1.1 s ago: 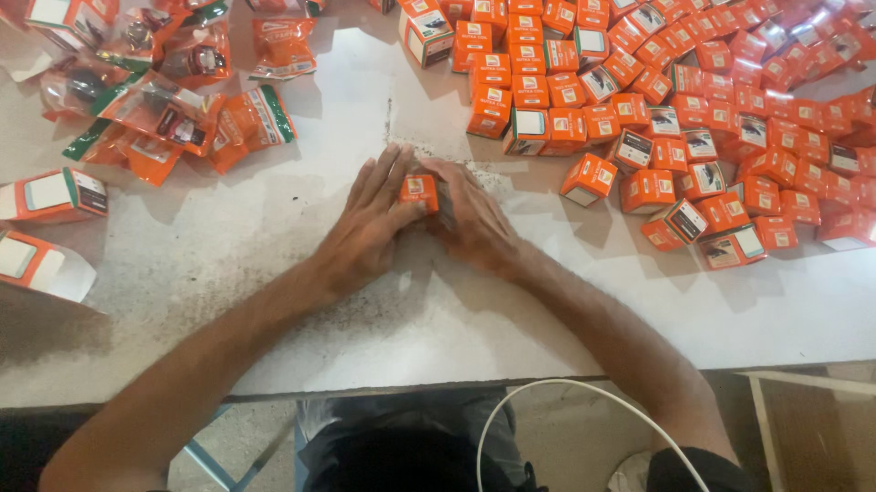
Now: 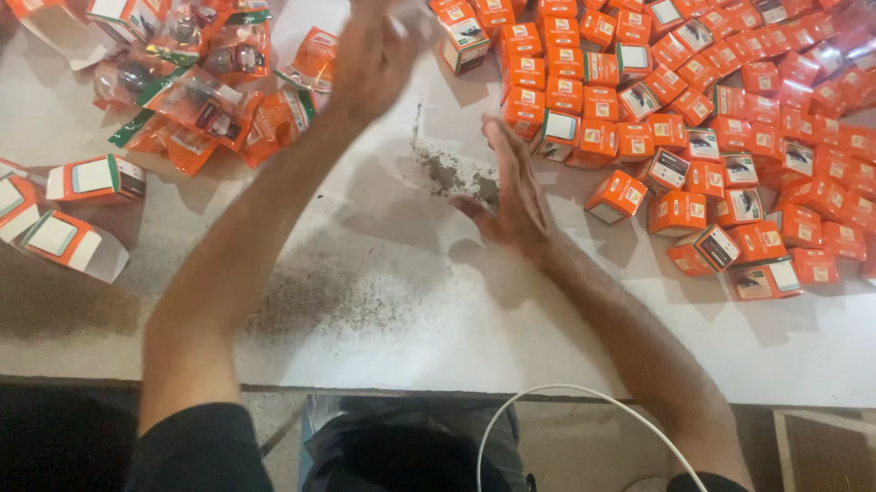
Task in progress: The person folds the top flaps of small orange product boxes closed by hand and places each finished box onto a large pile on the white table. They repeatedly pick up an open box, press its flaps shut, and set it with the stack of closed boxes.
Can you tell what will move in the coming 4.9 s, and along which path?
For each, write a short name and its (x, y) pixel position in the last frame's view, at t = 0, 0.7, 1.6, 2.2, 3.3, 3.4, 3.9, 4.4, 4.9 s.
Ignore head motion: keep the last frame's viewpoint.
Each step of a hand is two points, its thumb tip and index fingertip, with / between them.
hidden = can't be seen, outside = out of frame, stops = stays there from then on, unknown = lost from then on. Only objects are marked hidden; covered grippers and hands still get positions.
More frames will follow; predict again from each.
small orange box with white inner flap: hidden (458, 179) (452, 194) (437, 192) (443, 202) (441, 197) (445, 190) hidden hidden
orange plastic parts packet: (313, 60) (375, 95) (445, 196) hidden hidden hidden hidden hidden hidden
small orange box with white label: (126, 11) (126, 11) (126, 11) (126, 11) (126, 11) (126, 11) (126, 11) outside (369, 121)
right hand: (455, 200)/(488, 134) (444, 207)/(469, 152) (441, 218)/(445, 166) (445, 221)/(452, 170) (453, 221)/(469, 178) (452, 219)/(468, 178) (443, 208)/(453, 154) (500, 142)/(518, 95) (447, 199)/(430, 169)

